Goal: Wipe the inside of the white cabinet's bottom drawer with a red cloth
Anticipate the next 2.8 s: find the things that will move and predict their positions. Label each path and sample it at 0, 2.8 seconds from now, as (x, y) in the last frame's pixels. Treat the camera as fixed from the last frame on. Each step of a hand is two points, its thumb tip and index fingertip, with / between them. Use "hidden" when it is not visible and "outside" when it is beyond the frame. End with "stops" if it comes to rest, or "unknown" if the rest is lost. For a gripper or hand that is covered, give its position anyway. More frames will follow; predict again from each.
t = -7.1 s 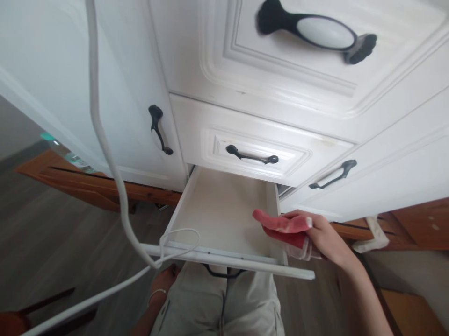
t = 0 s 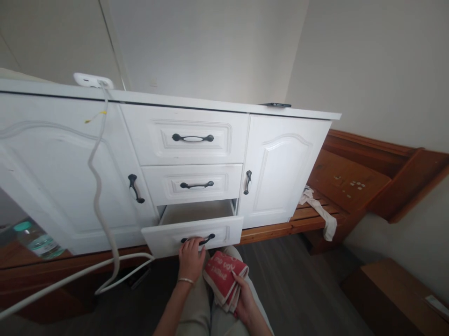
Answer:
red cloth: (224, 277) (188, 216)
white drawer with black handle: (195, 232) (198, 254)
left hand: (202, 247)/(204, 241) (161, 325)/(164, 333)
right hand: (233, 274)/(226, 272) (196, 218)/(186, 214)

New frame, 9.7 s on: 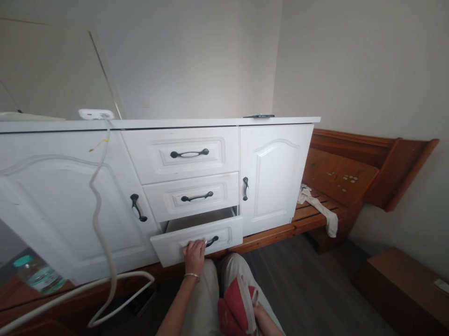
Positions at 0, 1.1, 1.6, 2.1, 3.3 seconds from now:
red cloth: (237, 306) (239, 304) (267, 261) (236, 301) (231, 302)
white drawer with black handle: (199, 238) (202, 229) (202, 229) (202, 229) (200, 244)
right hand: (246, 306)/(238, 294) (251, 298)/(246, 290) (268, 258)/(264, 251) (240, 304)/(241, 297) (238, 303)/(235, 292)

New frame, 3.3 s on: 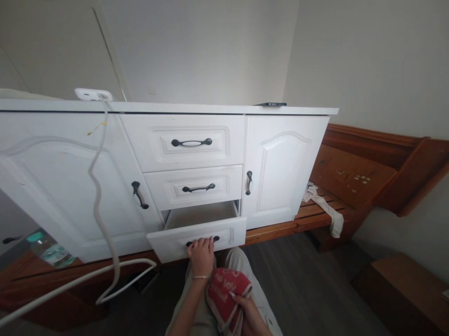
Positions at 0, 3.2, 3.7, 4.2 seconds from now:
white drawer with black handle: (199, 235) (201, 251) stops

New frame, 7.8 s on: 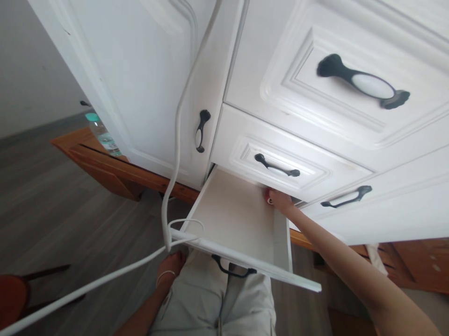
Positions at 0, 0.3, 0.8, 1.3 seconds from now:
red cloth: (268, 196) (267, 208) (266, 248) (319, 290)
right hand: (273, 195)/(270, 192) (272, 214)/(270, 214) (280, 245)/(272, 246) (316, 300)/(305, 294)

